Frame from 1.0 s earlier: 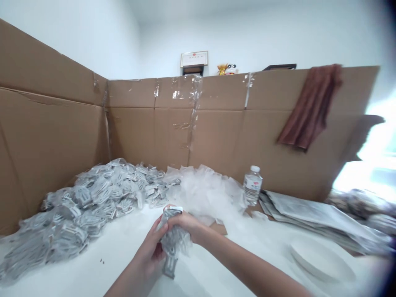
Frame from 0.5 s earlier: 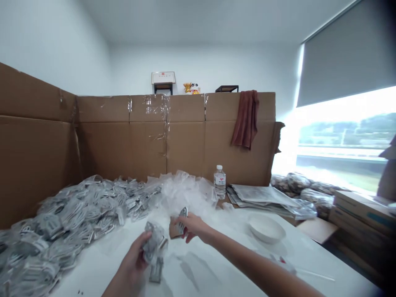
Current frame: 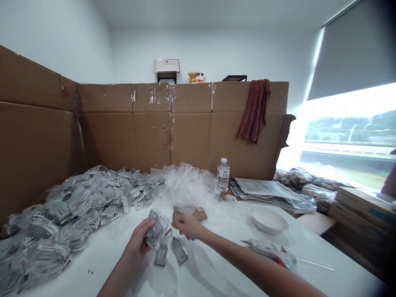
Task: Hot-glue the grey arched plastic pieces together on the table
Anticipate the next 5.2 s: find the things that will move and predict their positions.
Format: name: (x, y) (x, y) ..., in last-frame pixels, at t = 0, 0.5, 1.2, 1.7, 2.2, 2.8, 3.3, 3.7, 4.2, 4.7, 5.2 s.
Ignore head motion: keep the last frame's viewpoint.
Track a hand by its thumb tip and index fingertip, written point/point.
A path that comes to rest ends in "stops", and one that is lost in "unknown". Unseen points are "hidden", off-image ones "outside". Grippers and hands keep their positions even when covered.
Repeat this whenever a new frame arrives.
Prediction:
bunch of bagged grey plastic pieces: (157, 230) (157, 237) (151, 234) (152, 235) (152, 235) (153, 235) (153, 236) (154, 237) (159, 248) stops
grey arched plastic piece: hidden hidden (196, 238) (194, 248) stops
grey arched plastic piece: hidden hidden (191, 232) (192, 235) (192, 234) (192, 228) (192, 231) (203, 249) stops
small clear plastic bag: hidden (168, 231) (190, 225) (218, 237) (216, 246) (214, 257) (215, 252) (221, 257) (194, 251) (215, 234) (230, 239)
clear bag with grey arched pieces: hidden hidden hidden hidden hidden hidden hidden hidden (165, 241) (188, 222) (208, 226)
left hand: (159, 222)/(156, 222) (161, 224)/(160, 222) (159, 226)/(153, 222) (159, 227)/(154, 222) (159, 227)/(152, 221) (159, 227)/(153, 221) (159, 227)/(154, 221) (160, 227)/(156, 223) (161, 224)/(165, 228) stops
right hand: (169, 224)/(175, 232) (164, 217)/(164, 215) (190, 208)/(191, 210) (192, 209)/(194, 211) (198, 234)/(195, 231) (192, 230)/(196, 228) (186, 219)/(189, 215) (195, 237)/(196, 237) (164, 227)/(166, 225) (187, 212)/(188, 210) (204, 215)/(203, 212)

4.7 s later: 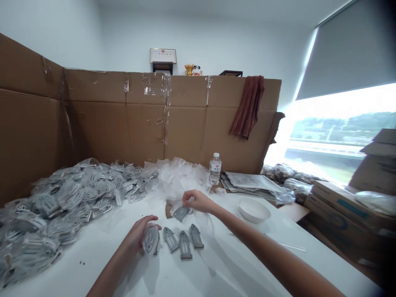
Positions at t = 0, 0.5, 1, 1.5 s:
small clear plastic bag: (205, 223) (219, 227) (218, 226) (213, 229)
clear bag with grey arched pieces: (181, 212) (199, 216) (196, 215) (194, 215)
right hand: (179, 204)/(180, 202) (196, 206)/(195, 203) (199, 202)/(201, 200) (194, 207)/(196, 207)

